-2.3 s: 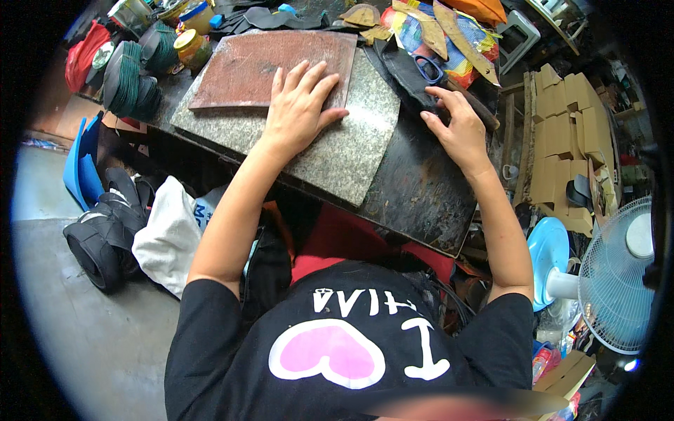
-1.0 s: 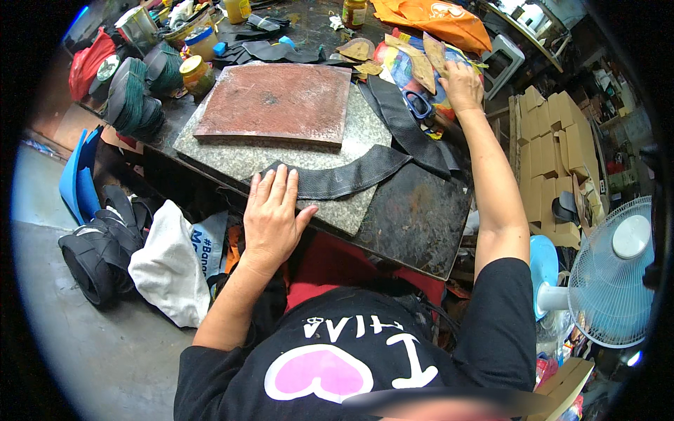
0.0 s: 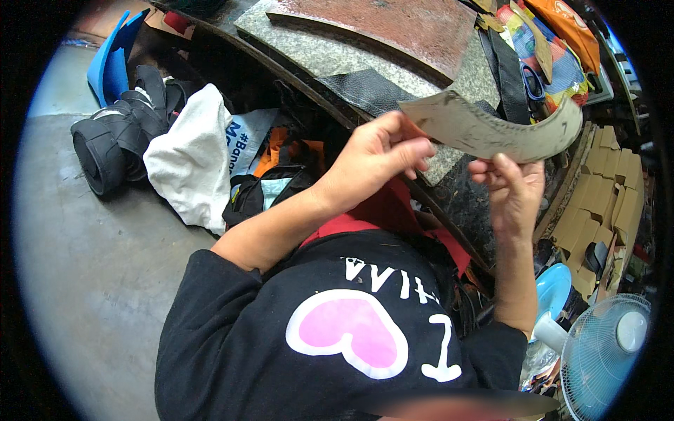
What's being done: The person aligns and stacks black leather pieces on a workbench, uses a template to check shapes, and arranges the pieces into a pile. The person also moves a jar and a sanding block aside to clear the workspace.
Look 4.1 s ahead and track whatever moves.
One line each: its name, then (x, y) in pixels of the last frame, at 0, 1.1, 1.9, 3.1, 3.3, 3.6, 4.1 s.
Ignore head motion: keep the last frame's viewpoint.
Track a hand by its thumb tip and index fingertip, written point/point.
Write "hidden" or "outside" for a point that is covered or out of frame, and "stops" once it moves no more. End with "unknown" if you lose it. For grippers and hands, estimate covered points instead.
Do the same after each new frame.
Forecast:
curved black leather strip: (374, 93) (374, 93) hidden hidden hidden (431, 134) (438, 133)
curved cream cardboard template marked 7: (495, 135) (452, 124) (425, 106) (422, 109) (421, 110) (420, 110) (426, 110)
left hand: (417, 140)/(423, 135) (360, 111)/(343, 87) (354, 90)/(349, 66) (345, 75)/(346, 53) (344, 74)/(350, 58) (348, 80)/(354, 77) (375, 108)/(388, 85)
right hand: (499, 156)/(504, 134) (516, 137)/(515, 117) (497, 115)/(490, 107) (473, 117)/(474, 108) (472, 116)/(472, 109) (470, 118)/(469, 112) (478, 123)/(480, 119)

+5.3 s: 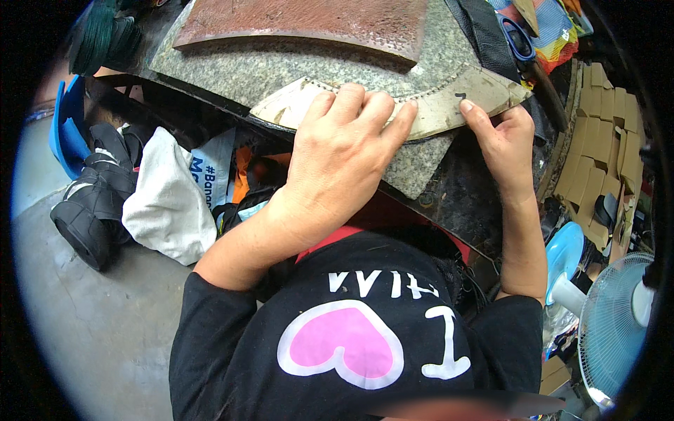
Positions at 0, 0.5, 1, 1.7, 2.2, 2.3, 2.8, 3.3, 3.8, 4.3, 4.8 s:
curved cream cardboard template marked 7: (405, 118) (430, 115) (433, 118) (429, 121) (437, 120) (436, 122) (445, 115) (319, 114) (319, 118) (321, 118) (334, 113)
left hand: (380, 142)/(395, 110) (420, 115)/(433, 81) (420, 116)/(446, 85) (422, 119)/(459, 86) (431, 128)/(452, 106) (431, 127)/(450, 107) (438, 136)/(455, 102) (435, 138)/(454, 108) (436, 139)/(455, 102) (437, 138)/(455, 99) (434, 139)/(441, 106)
right hand: (462, 101)/(461, 91) (460, 100)/(461, 99) (497, 93)/(493, 72) (474, 77)/(475, 79) (480, 75)/(476, 79) (480, 75)/(476, 78) (489, 83)/(475, 79) (495, 75)/(482, 68) (469, 87)/(467, 75) (470, 83)/(469, 75) (462, 104)/(460, 86)

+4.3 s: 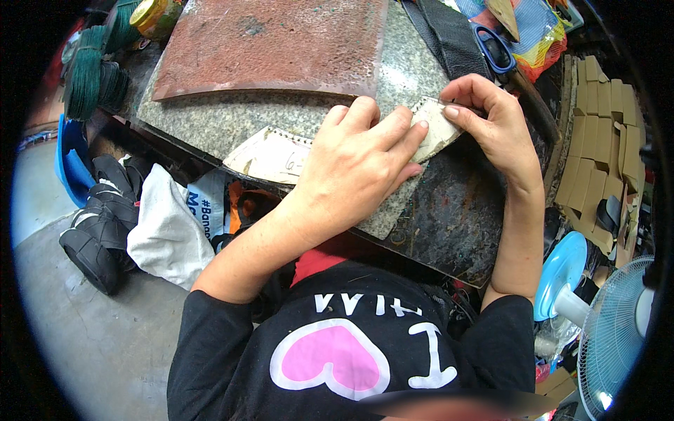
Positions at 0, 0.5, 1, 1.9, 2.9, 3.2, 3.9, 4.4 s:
curved black leather strip: hidden hidden (370, 179) (365, 177) (344, 181) (346, 179) (376, 171) (376, 173)
curved cream cardboard template marked 7: (292, 161) (304, 154) (343, 155) (343, 153) (341, 156) (337, 155) (370, 147) (360, 152)
hammer with dark wooden handle: (534, 102) (534, 102) (534, 102) (534, 102) (534, 102) (534, 102) (530, 75) (577, 81)
left hand: (409, 171)/(424, 129) (405, 172)/(408, 138) (314, 191)/(297, 142) (283, 146)/(256, 116) (270, 144)/(270, 133) (304, 155)/(308, 132) (356, 187)/(357, 140) (354, 183)/(342, 130)
right hand: (443, 106)/(443, 96) (434, 131)/(429, 113) (435, 132)/(432, 113) (409, 163)/(399, 122) (420, 155)/(417, 119) (408, 155)/(405, 116) (531, 92)/(543, 70) (579, 90)/(575, 77)

